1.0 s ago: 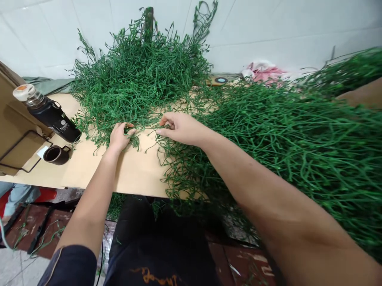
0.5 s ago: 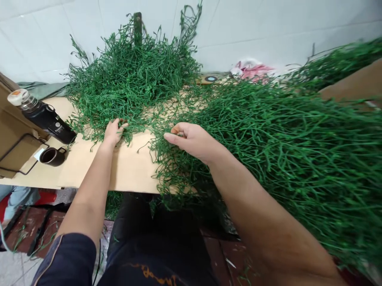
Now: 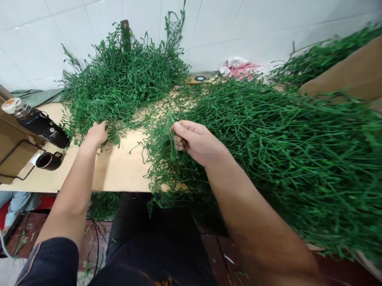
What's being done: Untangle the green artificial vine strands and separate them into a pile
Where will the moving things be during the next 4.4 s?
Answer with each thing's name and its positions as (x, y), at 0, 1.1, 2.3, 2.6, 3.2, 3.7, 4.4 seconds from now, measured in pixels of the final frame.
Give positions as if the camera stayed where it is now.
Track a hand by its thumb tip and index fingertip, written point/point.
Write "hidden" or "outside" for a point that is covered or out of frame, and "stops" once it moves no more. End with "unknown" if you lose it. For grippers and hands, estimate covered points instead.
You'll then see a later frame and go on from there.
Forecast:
green artificial vine strand with a pale green hub: (170, 127) (148, 133) (172, 102) (168, 104) (145, 122) (133, 126) (171, 109)
right hand: (170, 121)/(175, 133) (146, 136)/(153, 146) (164, 94)/(167, 97) (160, 95)/(169, 101) (142, 117)/(151, 126) (136, 131)/(150, 140) (178, 100)/(177, 105)

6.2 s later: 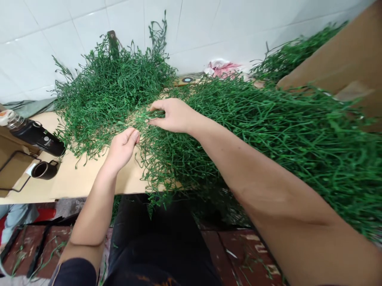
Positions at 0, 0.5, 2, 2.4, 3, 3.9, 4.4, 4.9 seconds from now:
green artificial vine strand with a pale green hub: (142, 119) (143, 111) (186, 97) (168, 98) (151, 116) (154, 115) (156, 115) (163, 108)
left hand: (140, 132)/(135, 145) (138, 122)/(138, 137) (179, 159)/(167, 172) (140, 125)/(139, 127) (144, 122)/(141, 133) (163, 152)/(155, 155) (156, 124)/(153, 127) (164, 137)/(161, 152)
right hand: (148, 123)/(149, 117) (144, 113)/(142, 112) (182, 94)/(184, 96) (165, 105)/(172, 110) (156, 121)/(157, 121) unknown

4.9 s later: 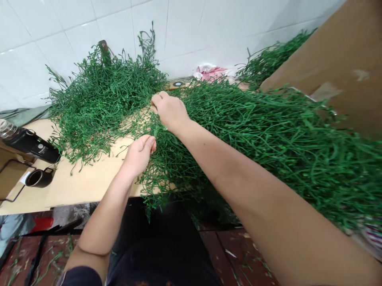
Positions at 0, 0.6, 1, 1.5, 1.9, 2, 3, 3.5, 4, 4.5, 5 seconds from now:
green artificial vine strand with a pale green hub: (153, 114) (162, 92) (151, 98) (144, 119) (156, 120) (160, 116) (154, 99) (169, 86) (213, 71) (178, 75) (196, 86)
left hand: (155, 141)/(152, 156) (149, 134)/(143, 122) (155, 127)/(153, 124) (136, 119)/(137, 129) (153, 138)/(152, 148) (156, 140)/(155, 150) (162, 131)/(153, 120) (154, 137)/(151, 147) (156, 157)/(155, 169) (170, 137)/(168, 139) (171, 158)/(164, 174)
right hand: (158, 108)/(154, 105) (156, 97)/(163, 102) (148, 91)/(157, 103) (146, 129)/(146, 127) (161, 117)/(158, 118) (161, 115)/(158, 115) (152, 100)/(158, 106) (174, 72)/(162, 99) (233, 40)/(214, 74) (191, 44)/(180, 81) (202, 53)/(191, 83)

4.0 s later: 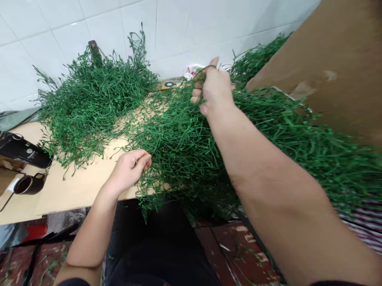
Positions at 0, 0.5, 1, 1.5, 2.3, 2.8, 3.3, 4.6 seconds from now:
green artificial vine strand with a pale green hub: (200, 73) (167, 77) (184, 89) (169, 100) (148, 116) (155, 101) (180, 74) (181, 78)
left hand: (149, 158)/(148, 171) (162, 138)/(160, 140) (162, 160)/(157, 176) (146, 140)/(140, 157) (141, 145)/(138, 159) (147, 145)/(145, 162) (163, 164)/(155, 164) (154, 153)/(148, 145)
right hand: (216, 45)/(201, 76) (177, 48)/(168, 83) (188, 56)/(180, 85) unknown

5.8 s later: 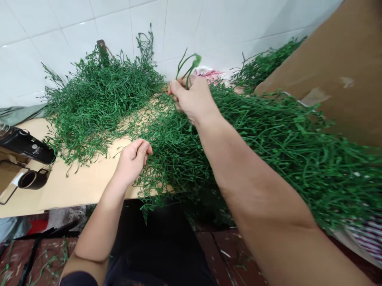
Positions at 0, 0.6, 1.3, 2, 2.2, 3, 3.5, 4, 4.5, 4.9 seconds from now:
green artificial vine strand with a pale green hub: (193, 66) (192, 71) (166, 81) (166, 86) (164, 90) (168, 79) (176, 77) (185, 73) (212, 57) (224, 61)
left hand: (149, 141)/(149, 154) (161, 132)/(162, 138) (158, 129)/(158, 153) (140, 131)/(142, 151) (150, 139)/(149, 159) (160, 134)/(164, 157) (162, 150)/(159, 152) (170, 126)/(166, 133) (169, 142)/(166, 151) (151, 136)/(148, 119)
right hand: (170, 75)/(172, 93) (158, 78)/(162, 99) (152, 89)/(156, 100) (141, 104)/(145, 113) (139, 107)/(145, 120) (150, 99)/(155, 103) unknown

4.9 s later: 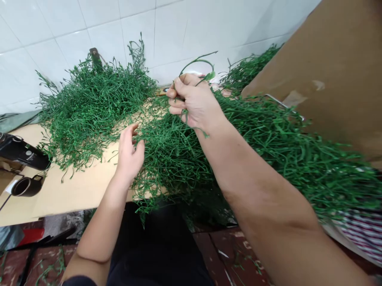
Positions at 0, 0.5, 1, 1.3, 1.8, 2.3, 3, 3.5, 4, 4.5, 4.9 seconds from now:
green artificial vine strand with a pale green hub: (203, 71) (209, 69) (246, 53) (226, 61) (208, 73) (193, 69) (221, 49) (211, 63) (197, 79) (210, 91) (205, 113)
left hand: (143, 140)/(139, 124) (168, 133)/(172, 151) (176, 157)/(172, 161) (173, 133)/(160, 123) (160, 128)/(157, 146) (163, 140)/(161, 153) (155, 144)/(153, 136) (163, 131)/(155, 119) (167, 124)/(165, 130) (147, 120)/(147, 135) (138, 122)/(142, 133)
right hand: (172, 81)/(177, 88) (177, 66)/(179, 78) (220, 40)/(226, 63) (188, 44)/(192, 73) (187, 53)/(183, 81) (182, 69)/(181, 80) (193, 56)/(195, 69) (176, 60)/(174, 75) (166, 73)/(169, 88) (183, 85)/(188, 102) (183, 106)/(182, 122)

